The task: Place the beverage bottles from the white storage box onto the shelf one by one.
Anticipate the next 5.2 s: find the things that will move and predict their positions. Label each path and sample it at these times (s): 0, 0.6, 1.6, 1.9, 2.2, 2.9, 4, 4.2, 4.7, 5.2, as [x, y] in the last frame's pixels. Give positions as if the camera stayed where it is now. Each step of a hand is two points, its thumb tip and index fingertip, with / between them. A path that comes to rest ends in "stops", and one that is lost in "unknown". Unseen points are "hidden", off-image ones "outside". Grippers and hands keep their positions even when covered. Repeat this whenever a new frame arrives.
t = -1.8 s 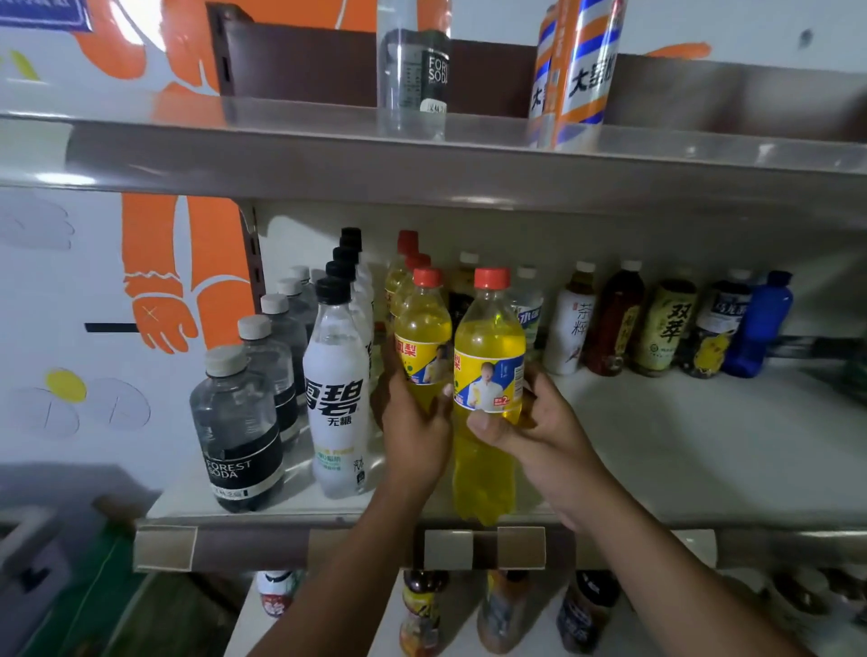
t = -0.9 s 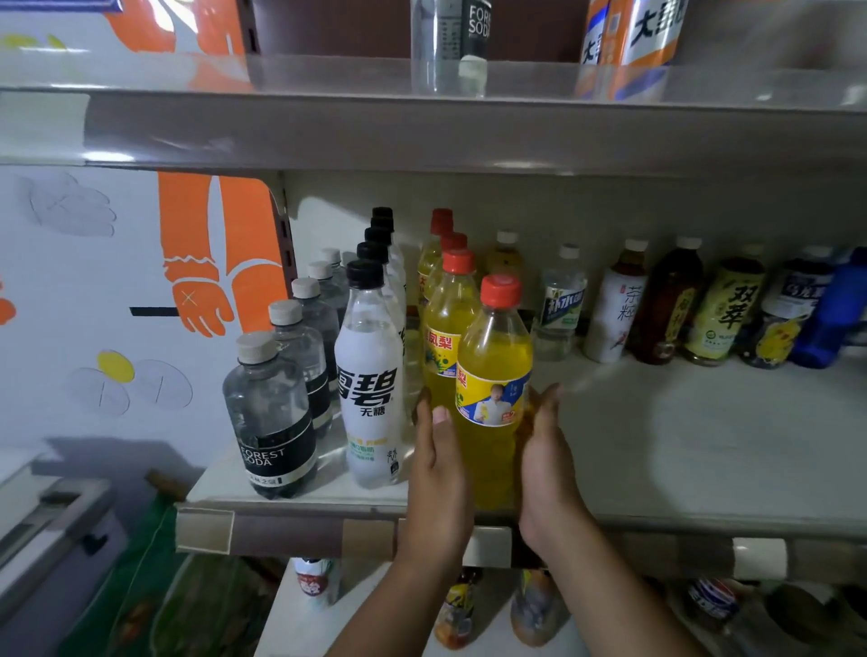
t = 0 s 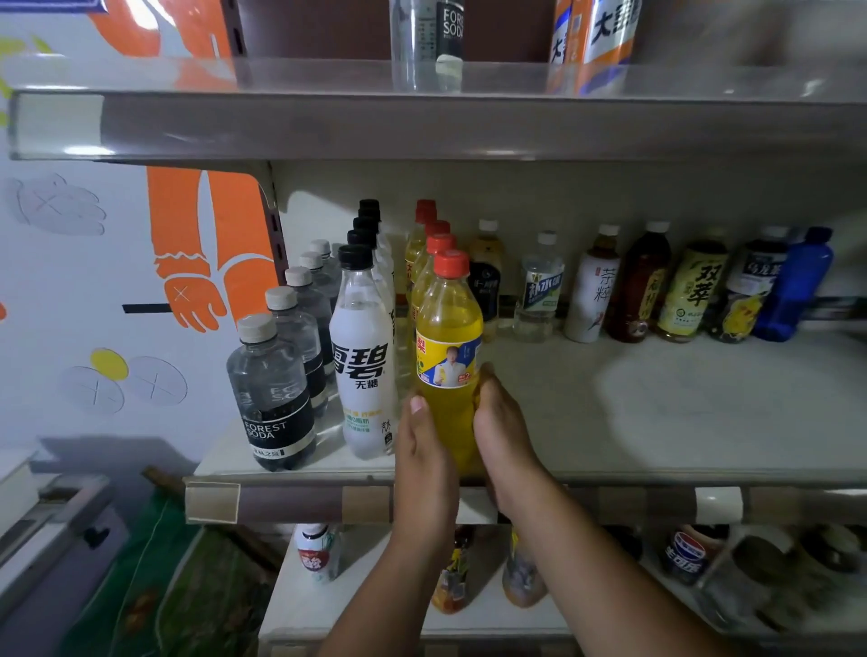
left hand: [415, 395]/[427, 375] [696, 615]/[682, 542] outside outside unknown
right hand: [483, 367]/[447, 377] [788, 589]/[766, 559] unknown

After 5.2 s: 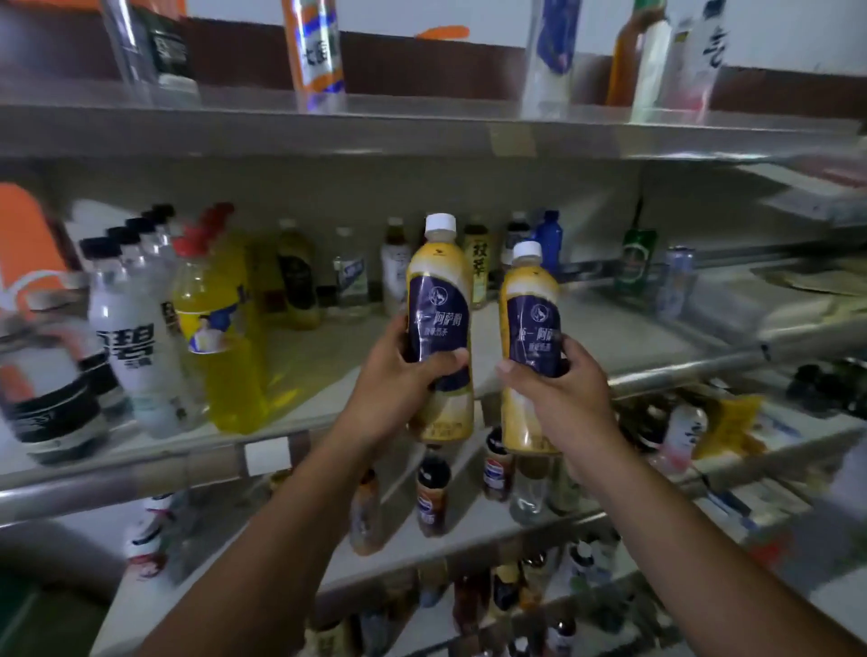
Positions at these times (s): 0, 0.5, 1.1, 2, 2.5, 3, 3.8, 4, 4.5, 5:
milk tea bottle with navy label: [531, 345] [381, 301] [340, 290] [335, 287] [290, 291] stops
milk tea bottle with navy label: [439, 329] [293, 272] [286, 265] [281, 265] [260, 233] [260, 233] hidden hidden hidden hidden
left hand: [466, 356]/[440, 314] [328, 299]/[283, 266] [301, 297]/[275, 279] [303, 324]/[260, 303] [296, 353]/[269, 342] [306, 357]/[295, 322] [659, 459]/[675, 417] [802, 569]/[807, 542] outside outside
right hand: [498, 363]/[522, 339] [362, 323]/[388, 290] [324, 307]/[349, 284] [320, 304]/[345, 279] [275, 319]/[301, 284] [305, 317]/[322, 290] [705, 526]/[736, 467] outside outside outside

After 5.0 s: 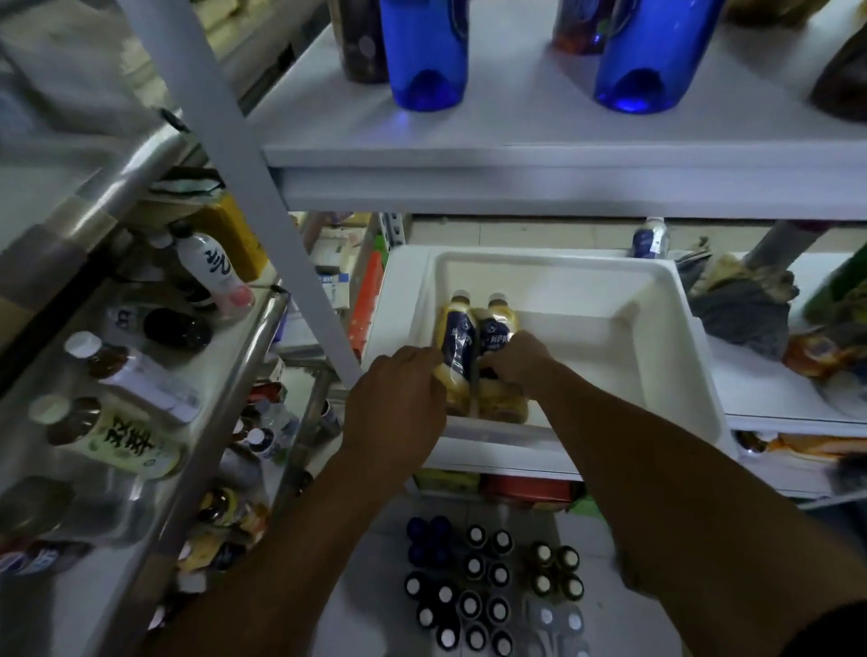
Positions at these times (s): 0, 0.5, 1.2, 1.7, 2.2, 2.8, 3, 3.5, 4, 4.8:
milk tea bottle with navy label: [499, 352] [568, 347] [625, 344] [667, 439] outside hidden hidden hidden hidden hidden
milk tea bottle with navy label: [455, 350] [462, 329] [512, 340] [545, 457] outside hidden hidden hidden hidden hidden
left hand: [430, 373]/[443, 351] [492, 363]/[468, 335] [525, 325]/[515, 336] [566, 455]/[578, 443] outside unknown
right hand: [479, 362]/[498, 360] [540, 337]/[552, 338] [604, 327]/[613, 331] [618, 400]/[638, 391] outside/[461, 561] unknown

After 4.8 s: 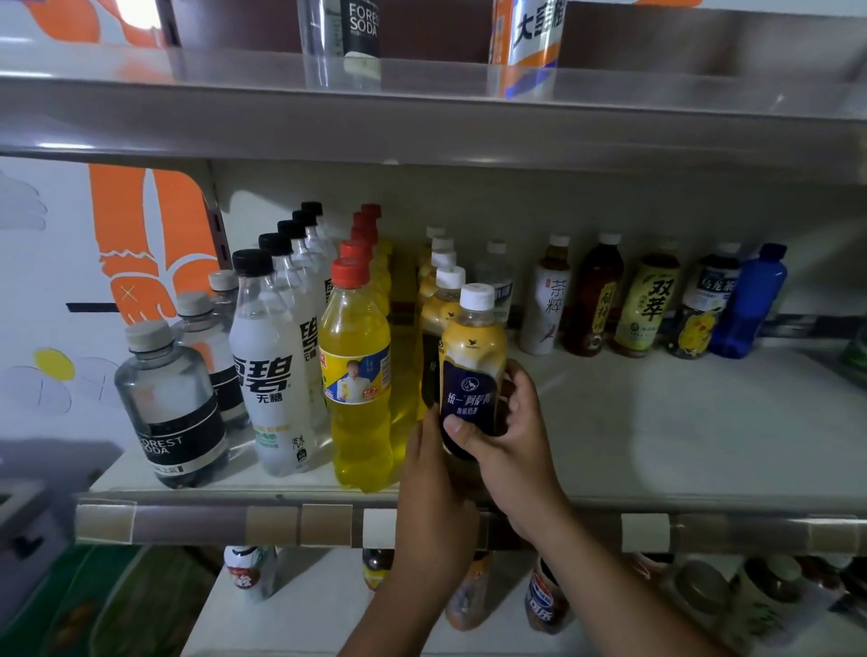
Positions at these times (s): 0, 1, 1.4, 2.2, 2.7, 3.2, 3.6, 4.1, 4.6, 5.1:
milk tea bottle with navy label: [471, 386] [452, 394] stops
left hand: [450, 484]/[451, 397] [449, 519]/[438, 423] outside outside outside outside outside outside unknown
right hand: [442, 422]/[491, 361] [484, 450]/[512, 390] outside unknown

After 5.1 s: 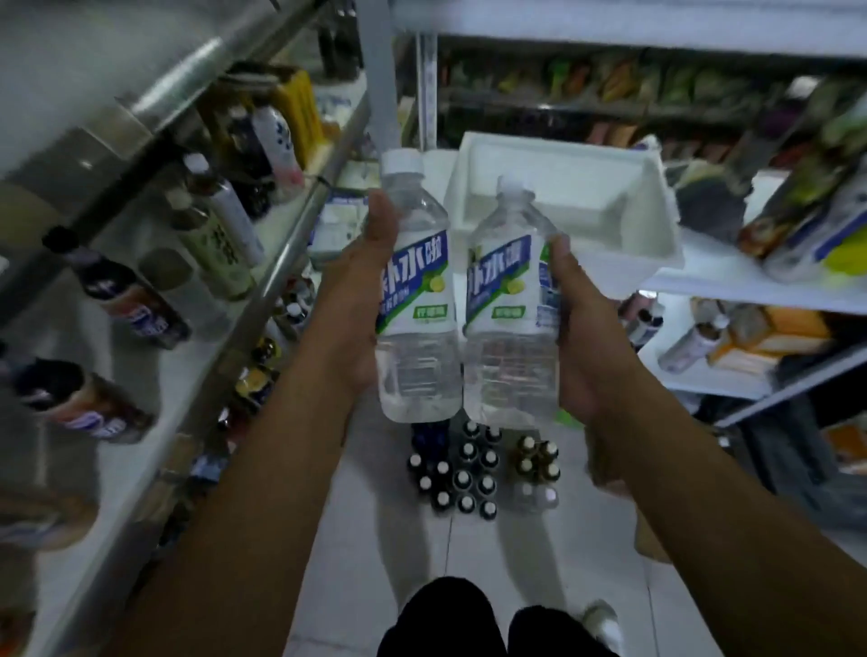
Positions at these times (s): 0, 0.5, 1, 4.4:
clear water bottle with blue-green label: [413, 289] [110, 162] outside hidden
clear water bottle with blue-green label: [512, 305] [326, 178] [161, 17] outside
left hand: [389, 201]/[425, 232] outside/[194, 93] outside outside
right hand: [555, 244]/[487, 266] [363, 80]/[298, 143] outside/[78, 23] outside

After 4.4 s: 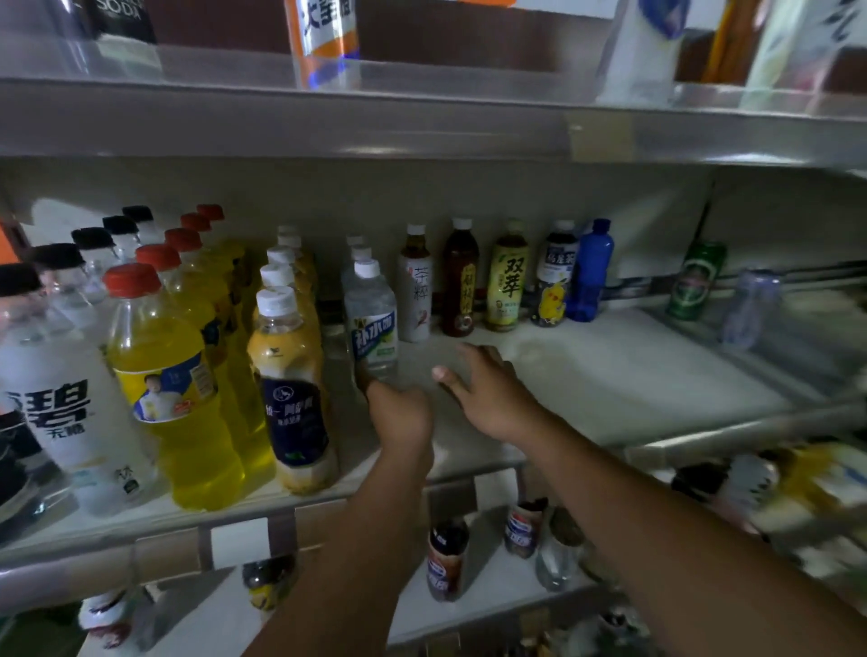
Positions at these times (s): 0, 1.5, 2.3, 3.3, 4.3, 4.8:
left hand: [405, 393]/[374, 365] outside outside outside outside outside
right hand: [435, 364]/[455, 339] outside outside outside outside outside

